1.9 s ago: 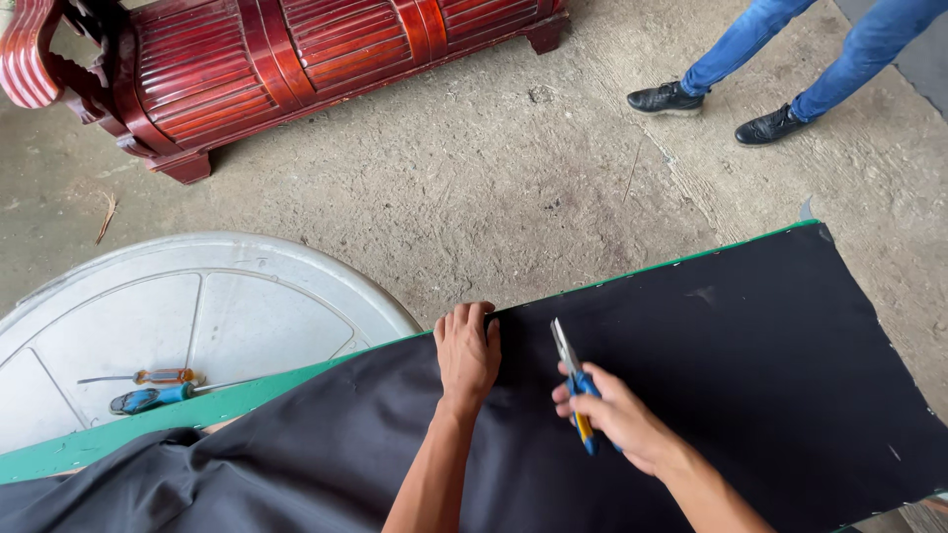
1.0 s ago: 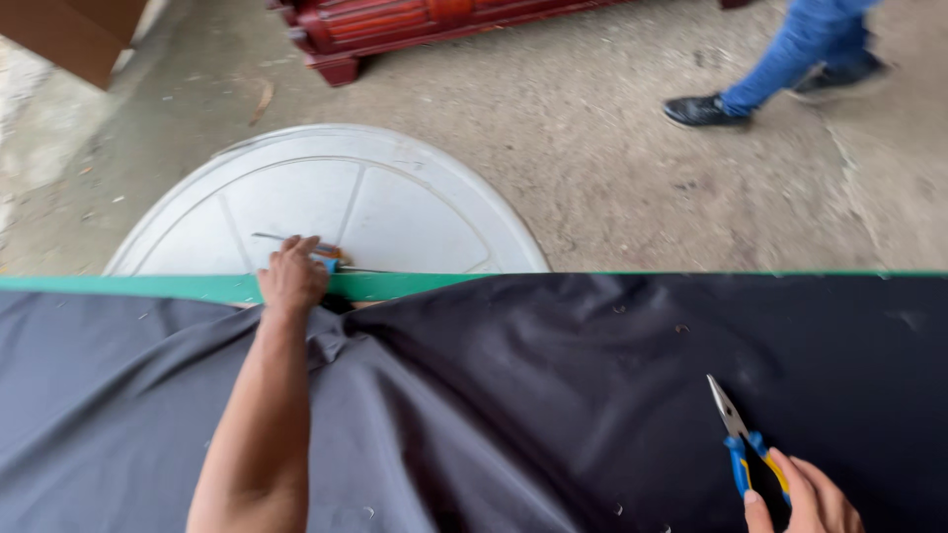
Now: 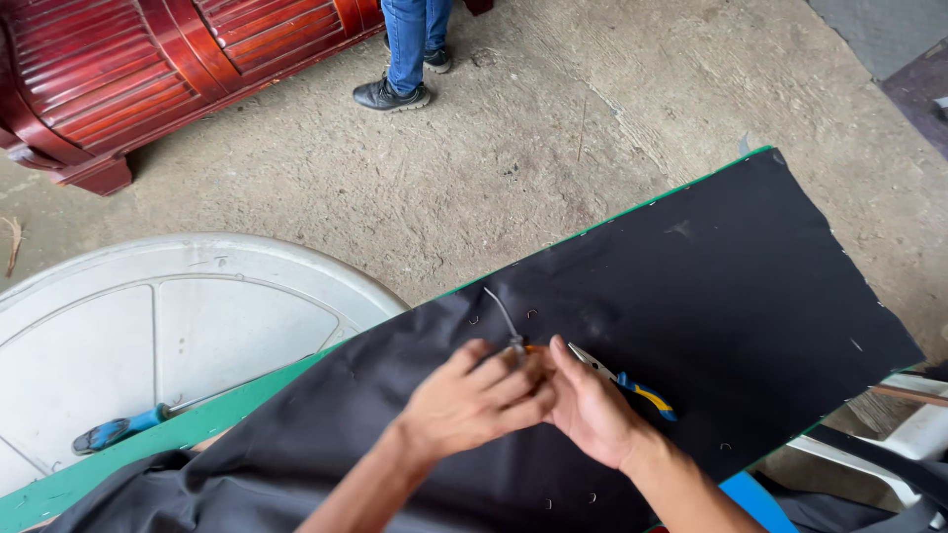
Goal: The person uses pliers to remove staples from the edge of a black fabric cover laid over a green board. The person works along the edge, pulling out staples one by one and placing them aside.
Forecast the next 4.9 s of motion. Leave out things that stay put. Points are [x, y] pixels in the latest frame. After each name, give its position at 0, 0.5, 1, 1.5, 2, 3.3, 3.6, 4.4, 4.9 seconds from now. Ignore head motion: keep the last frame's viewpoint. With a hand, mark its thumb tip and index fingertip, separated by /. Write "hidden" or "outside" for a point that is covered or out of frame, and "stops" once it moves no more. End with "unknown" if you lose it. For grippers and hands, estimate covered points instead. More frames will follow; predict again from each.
needle-nose pliers with blue and yellow handles: [624, 382] [624, 382] [624, 382] [624, 382] [624, 382] [603, 378] [626, 378] [571, 312] [562, 296]
bent staple remover with orange handle: [515, 338] [548, 298] [540, 285] [541, 292] [528, 297] hidden [432, 393] stops
black fabric cover: [533, 392] [533, 392] [521, 402] [521, 403] [518, 405] [542, 359] [549, 362] [555, 375] [551, 372]
left hand: [515, 398]/[540, 387] [521, 323]/[526, 298] [502, 272]/[503, 264] [500, 272]/[502, 264] [496, 272]/[497, 267] [494, 276]/[490, 258] [488, 278]/[487, 263] [482, 278]/[478, 275] [479, 278]/[474, 276]
right hand: [556, 348]/[522, 361] [547, 307]/[549, 313] [551, 299]/[541, 286] [547, 303]/[538, 291] [527, 313]/[518, 306] [572, 394]/[587, 348] [589, 346]/[565, 345] [535, 331]/[506, 317] [518, 331]/[510, 307]

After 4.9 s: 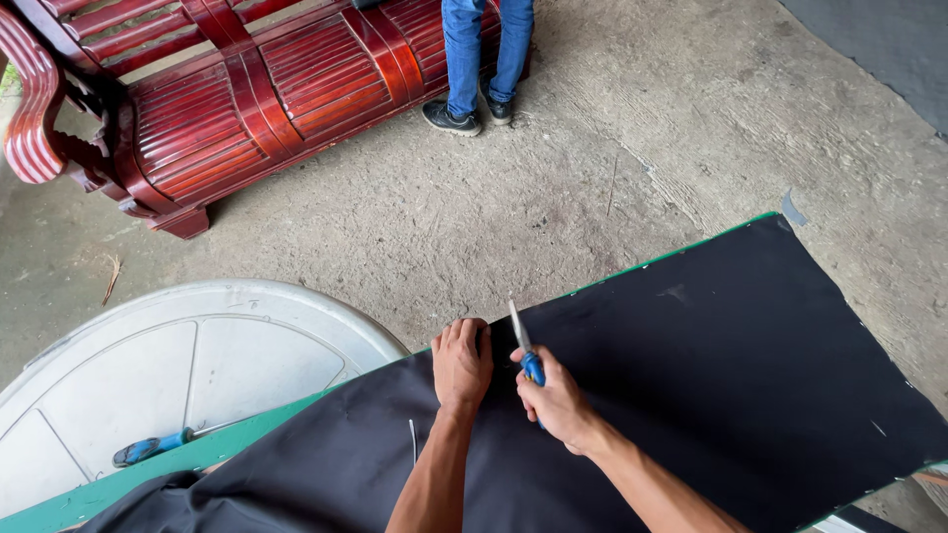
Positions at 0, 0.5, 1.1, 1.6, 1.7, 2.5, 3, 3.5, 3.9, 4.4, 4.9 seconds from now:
needle-nose pliers with blue and yellow handles: [529, 355] [596, 339] [611, 328] [628, 329] [629, 327] [661, 318] [675, 307] [669, 298] [700, 301] [698, 291] [728, 285]
black fabric cover: [548, 429] [540, 429] [537, 426] [537, 426] [535, 427] [537, 414] [541, 414] [543, 409] [547, 408] [544, 406] [549, 400]
left hand: [487, 329]/[483, 327] [484, 329]/[480, 327] [481, 329]/[477, 328] [473, 332]/[469, 330] [471, 332]/[466, 330] [461, 331]/[456, 329] [458, 335]/[453, 333] [461, 335]/[456, 332] [457, 335]/[451, 333] [454, 336]/[448, 334] [449, 336]/[443, 333]
right hand: [522, 384]/[517, 360] [589, 346]/[577, 341] [600, 355]/[595, 339] [614, 341]/[597, 329] [612, 337]/[596, 328] [629, 337]/[614, 316] [650, 328]/[629, 319] [640, 330]/[633, 317] [676, 317]/[654, 303] [658, 307]/[648, 301] [695, 301]/[673, 288]

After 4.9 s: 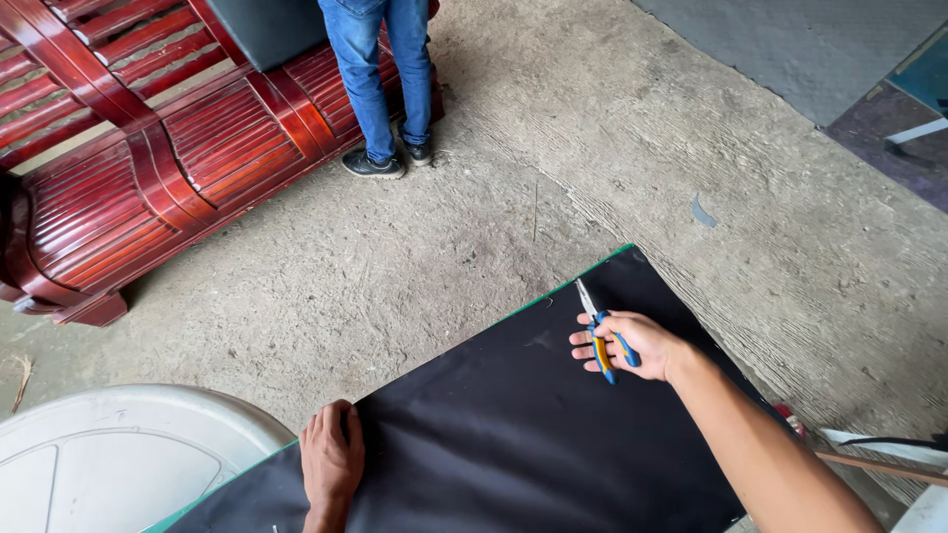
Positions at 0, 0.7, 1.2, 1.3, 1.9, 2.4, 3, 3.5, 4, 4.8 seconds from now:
needle-nose pliers with blue and yellow handles: [598, 324] [588, 323] [601, 308] [614, 305] [622, 301] [624, 300] [628, 295] [634, 415] [680, 384] [650, 382]
black fabric cover: [467, 456] [468, 455] [473, 450] [475, 450] [475, 448] [473, 450] [480, 444] [493, 434] [484, 460] [482, 443]
left hand: [354, 407]/[350, 404] [351, 407]/[346, 404] [347, 404]/[343, 400] [347, 404]/[343, 400] [348, 402]/[343, 398] [351, 404]/[345, 401] [349, 400]/[343, 396] [337, 405]/[323, 398] [387, 423]/[351, 391] [566, 400]/[563, 357]
right hand: [597, 330]/[579, 319] [586, 320]/[569, 320] [587, 314]/[584, 296] [601, 305]/[594, 296] [605, 297]/[604, 302] [610, 296]/[608, 303] [606, 305]/[610, 302] [621, 437]/[617, 419] [677, 382]/[656, 366] [642, 364]/[637, 369]

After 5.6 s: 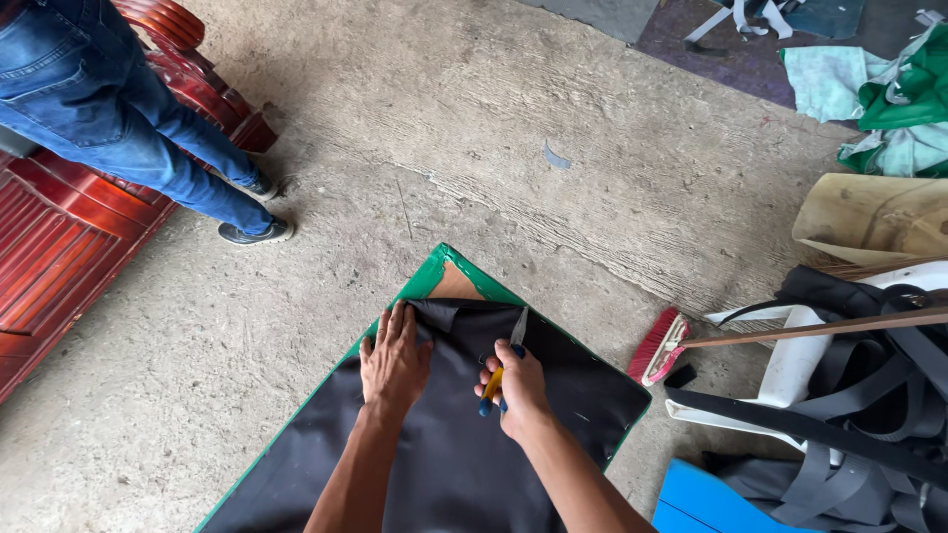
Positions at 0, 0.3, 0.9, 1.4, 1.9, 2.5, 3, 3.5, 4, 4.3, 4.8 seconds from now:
needle-nose pliers with blue and yellow handles: [508, 357] [518, 356] [537, 359] [545, 362] [542, 356] [587, 523] outside outside outside outside outside
black fabric cover: [432, 459] [432, 458] [419, 467] [423, 455] [414, 460] [412, 482] [385, 499] stops
left hand: [429, 343]/[406, 302] [431, 345]/[407, 302] [433, 342]/[403, 296] [414, 310]/[395, 279] [387, 341]/[358, 336] [410, 411]/[385, 371] outside outside stops
right hand: [500, 341]/[497, 349] [510, 336]/[506, 344] [507, 364]/[513, 358] [536, 359]/[525, 353] [524, 335]/[528, 346] outside/[560, 515] outside outside outside outside outside

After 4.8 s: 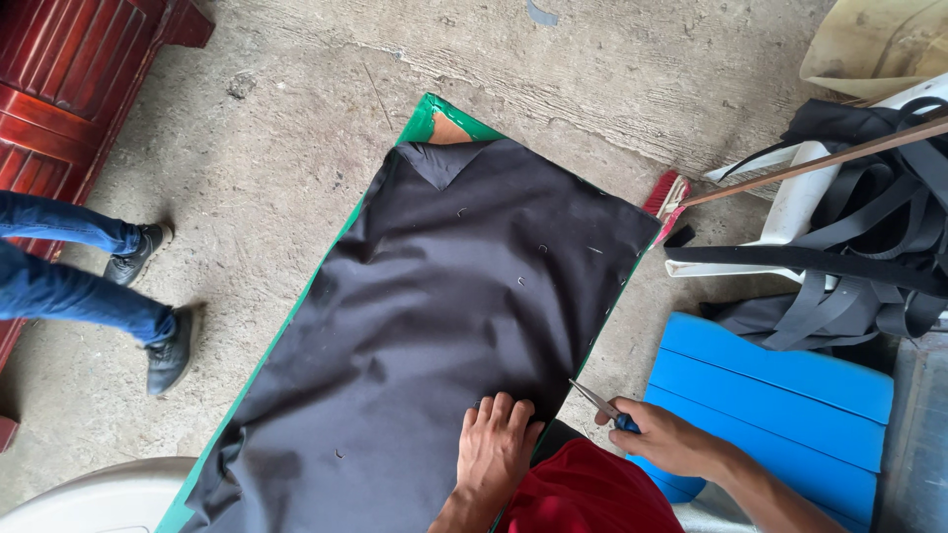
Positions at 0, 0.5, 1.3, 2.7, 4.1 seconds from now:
needle-nose pliers with blue and yellow handles: [615, 415] [593, 428] [629, 387] [616, 357] [616, 347]
left hand: [538, 423]/[528, 411] [534, 425]/[525, 413] [520, 425]/[510, 424] stops
right hand: [608, 438]/[600, 429] [588, 438]/[572, 434] [619, 413]/[601, 389] [596, 369]/[589, 353] [607, 350]/[593, 347]

